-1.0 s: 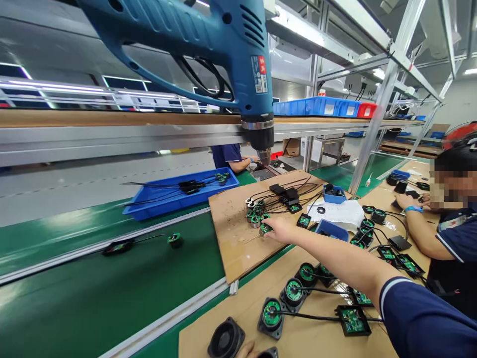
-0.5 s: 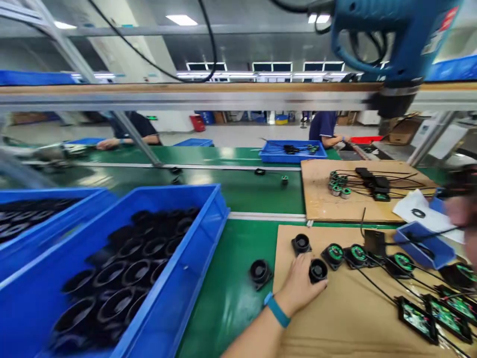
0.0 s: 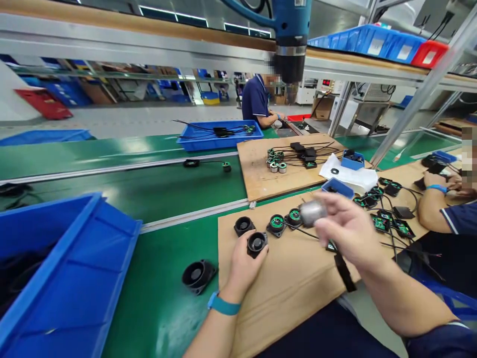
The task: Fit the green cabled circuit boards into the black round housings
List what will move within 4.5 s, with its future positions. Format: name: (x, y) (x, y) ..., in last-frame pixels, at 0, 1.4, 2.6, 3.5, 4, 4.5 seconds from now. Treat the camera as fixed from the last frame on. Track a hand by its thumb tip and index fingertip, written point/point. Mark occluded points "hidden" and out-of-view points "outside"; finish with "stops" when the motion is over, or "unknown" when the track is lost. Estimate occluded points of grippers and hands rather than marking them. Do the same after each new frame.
green round circuit board with cable: (313, 213) (288, 234) (292, 228) (276, 238) (278, 235) (279, 233)
right hand: (317, 223)/(315, 199) (295, 239)/(286, 228) (289, 234)/(292, 221) (276, 244)/(268, 232) (277, 243)/(271, 231) (278, 243)/(274, 225)

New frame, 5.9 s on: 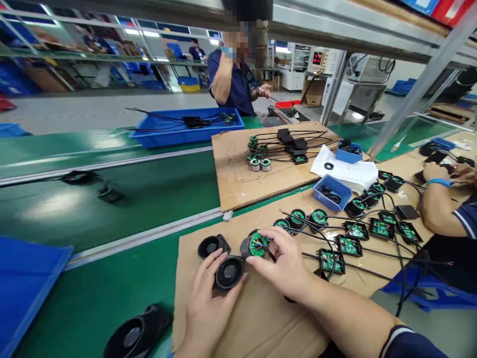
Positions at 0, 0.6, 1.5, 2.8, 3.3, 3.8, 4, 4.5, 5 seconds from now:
green round circuit board with cable: (257, 246) (251, 258) (235, 283) (225, 293) (255, 246) (264, 241) (264, 239) (237, 276) (238, 278)
black round housing: (230, 272) (235, 278) hidden (224, 302) (231, 280) (226, 277) (224, 274) (228, 278) (234, 280)
left hand: (240, 272)/(227, 255) (250, 283)/(236, 257) unknown
right hand: (251, 258)/(258, 235) (249, 269)/(254, 237) (216, 320)/(221, 284) (235, 306)/(215, 293) (255, 259)/(256, 235) (259, 252)/(266, 230) (261, 250)/(268, 226) (238, 291)/(234, 263) (243, 289)/(231, 266)

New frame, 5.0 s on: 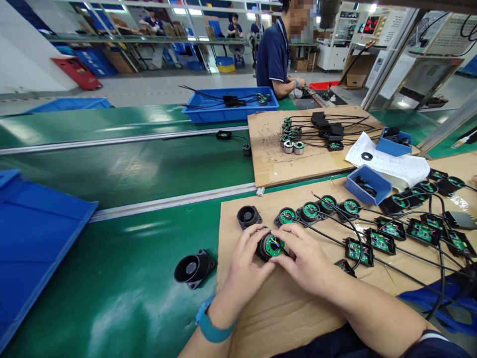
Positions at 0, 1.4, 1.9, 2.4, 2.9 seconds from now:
left hand: (268, 254)/(270, 232) (269, 254)/(272, 235) (271, 253)/(272, 235) (271, 246)/(267, 229) (273, 264)/(274, 233)
right hand: (276, 256)/(268, 234) (273, 259)/(268, 236) (270, 260)/(271, 239) (281, 261)/(276, 220) (269, 259)/(269, 242)

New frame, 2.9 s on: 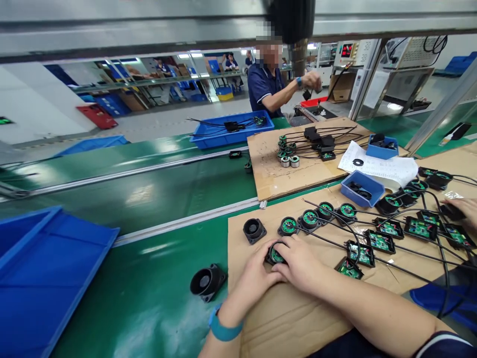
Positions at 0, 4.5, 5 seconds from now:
green round circuit board with cable: (277, 255) (301, 216) (301, 216)
black round housing: (274, 257) (300, 219) (300, 219)
green round circuit board with cable: hidden (291, 170) (274, 196)
right hand: (274, 266)/(273, 251) (290, 178)/(294, 167) unknown

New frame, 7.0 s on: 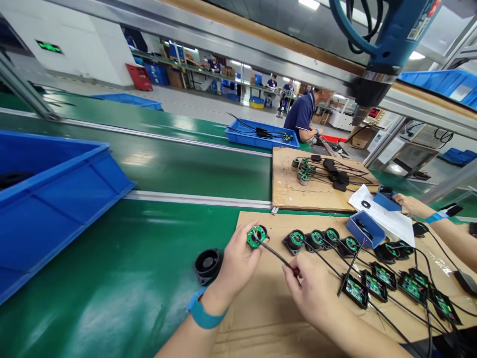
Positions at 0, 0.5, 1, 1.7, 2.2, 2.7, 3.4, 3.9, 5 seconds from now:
green round circuit board with cable: (256, 237) (247, 232) (278, 257) (279, 263) (278, 256) (274, 259) (277, 252) (274, 249) (289, 243)
left hand: (262, 240)/(260, 224) (259, 234)/(249, 219) (272, 259)/(282, 244) (273, 262)/(282, 250) (275, 260)/(279, 246) (267, 265)/(277, 249) (279, 262)/(271, 244) (274, 257)/(268, 241) (267, 244)/(257, 225)
right hand: (286, 268)/(290, 277) (303, 325)/(298, 284) (283, 247)/(282, 237) (279, 255)/(280, 254) (278, 260)/(282, 244) (268, 271)/(271, 254) (271, 274)/(284, 241) (270, 277)/(280, 246) (286, 250)/(289, 235)

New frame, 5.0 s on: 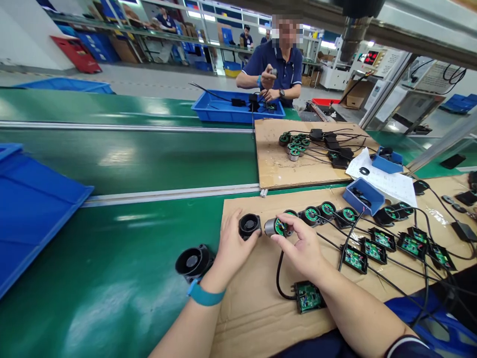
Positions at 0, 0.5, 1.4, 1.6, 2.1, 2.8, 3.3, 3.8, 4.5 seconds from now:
black round housing: (250, 226) (255, 232) (262, 240) (259, 238) (256, 235) (256, 240) stops
green round circuit board with cable: (278, 228) (274, 232) (265, 238) (262, 235) (258, 232) (257, 236) stops
left hand: (258, 229)/(244, 210) (260, 235)/(256, 217) (260, 240)/(265, 225) (270, 240)/(263, 225) (266, 238)/(259, 221) (249, 236)/(256, 228) (246, 227)/(248, 218) (236, 219)/(236, 220) (233, 216)/(231, 219)
right hand: (275, 236)/(277, 219) (273, 243)/(275, 222) (258, 248)/(268, 232) (252, 261)/(263, 233) (268, 251)/(261, 231) (260, 246)/(256, 242) (253, 251)/(256, 236) (257, 248)/(256, 237) (252, 251)/(252, 236)

